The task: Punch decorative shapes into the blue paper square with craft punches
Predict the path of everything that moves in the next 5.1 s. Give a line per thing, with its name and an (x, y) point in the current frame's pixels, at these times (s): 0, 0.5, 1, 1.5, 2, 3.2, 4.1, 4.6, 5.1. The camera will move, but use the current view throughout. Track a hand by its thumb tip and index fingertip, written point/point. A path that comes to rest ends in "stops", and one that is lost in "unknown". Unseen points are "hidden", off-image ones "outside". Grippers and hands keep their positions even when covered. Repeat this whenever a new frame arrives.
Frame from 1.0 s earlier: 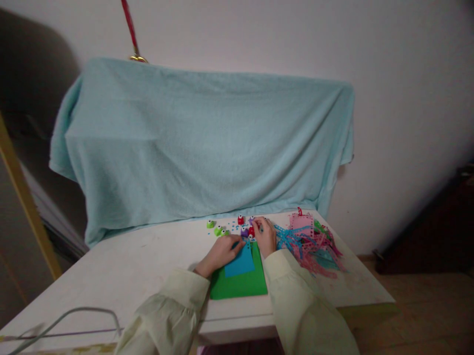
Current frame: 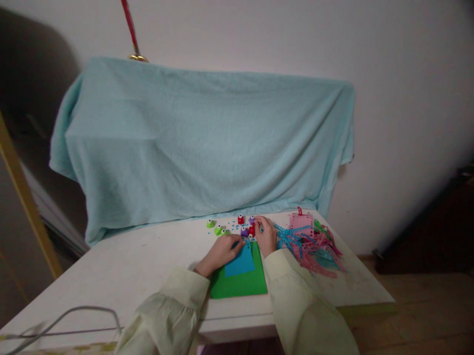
blue paper square: (240, 260) (232, 276) (231, 285) (225, 226) (233, 240) (224, 218) (226, 218) (230, 221) (231, 221)
green frog craft punch: (226, 233) (226, 233) (226, 234) (251, 216) (245, 226) (241, 220) (240, 222) (238, 224) (238, 225)
left hand: (246, 242)/(244, 248) (244, 261)/(242, 263) (243, 269)/(244, 268) (218, 218)/(221, 222) (232, 226)/(231, 223) (230, 224)/(228, 227) (229, 224)/(226, 233) (230, 224)/(231, 229) (231, 226)/(233, 226)
right hand: (258, 223)/(254, 220) (230, 241)/(222, 228) (230, 236)/(225, 226) (250, 219)/(250, 211) (240, 230)/(240, 224) (241, 223)/(241, 218) (241, 226)/(240, 221) (238, 230)/(237, 226) (237, 231)/(236, 226)

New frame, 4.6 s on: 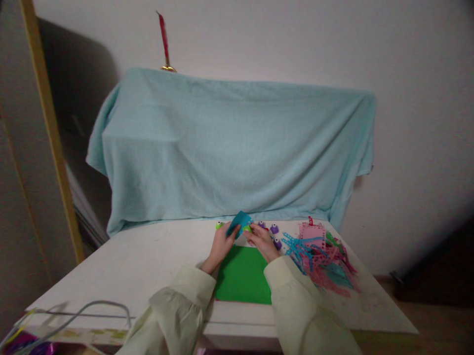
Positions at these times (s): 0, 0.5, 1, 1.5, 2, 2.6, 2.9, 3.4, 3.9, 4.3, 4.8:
left hand: (240, 227)/(240, 233) (240, 229)/(242, 230) (240, 230)/(242, 229) (241, 230)/(242, 230) (242, 230)/(242, 233) (243, 231)/(241, 237) (247, 230)/(249, 226) (249, 235)/(249, 228) (239, 224)/(243, 226) stops

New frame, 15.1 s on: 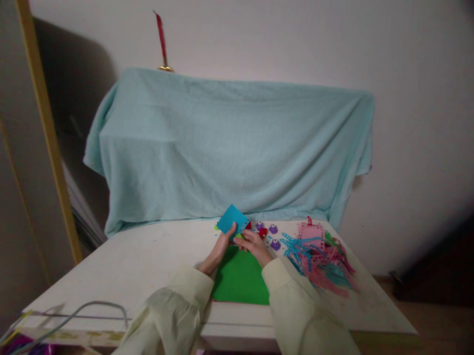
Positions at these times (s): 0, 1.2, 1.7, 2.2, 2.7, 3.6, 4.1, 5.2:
blue paper square: (233, 222) (233, 222) (232, 222) (232, 222) (224, 219) (226, 221) (226, 221) (237, 224)
green frog craft punch: (238, 237) (239, 237) (238, 237) (238, 237) (243, 233) (264, 228) (262, 224) (253, 231)
left hand: (235, 225)/(241, 228) (235, 225)/(241, 227) (235, 225)/(241, 227) (234, 225)/(240, 226) (226, 220)/(233, 220) (227, 224)/(230, 237) (230, 225)/(229, 235) (241, 231)/(241, 241)
right hand: (237, 240)/(237, 239) (237, 240)/(237, 238) (237, 241)/(237, 239) (237, 241)/(237, 239) (246, 229)/(242, 233) (269, 221)/(259, 229) (269, 221)/(258, 225) (255, 224)/(256, 235)

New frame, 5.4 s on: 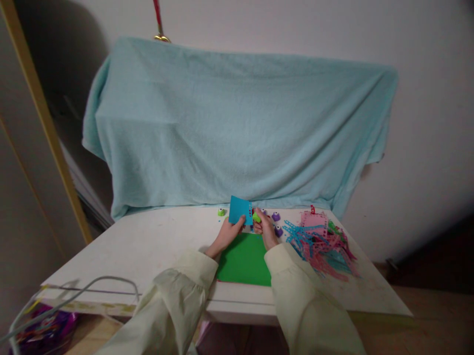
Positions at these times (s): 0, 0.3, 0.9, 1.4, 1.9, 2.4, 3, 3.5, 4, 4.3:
right hand: (258, 211)/(258, 222) (257, 211)/(258, 222) (249, 216)/(250, 222) (246, 221)/(246, 222) (245, 221)/(246, 222) (245, 221)/(247, 223) (248, 219)/(248, 220) stops

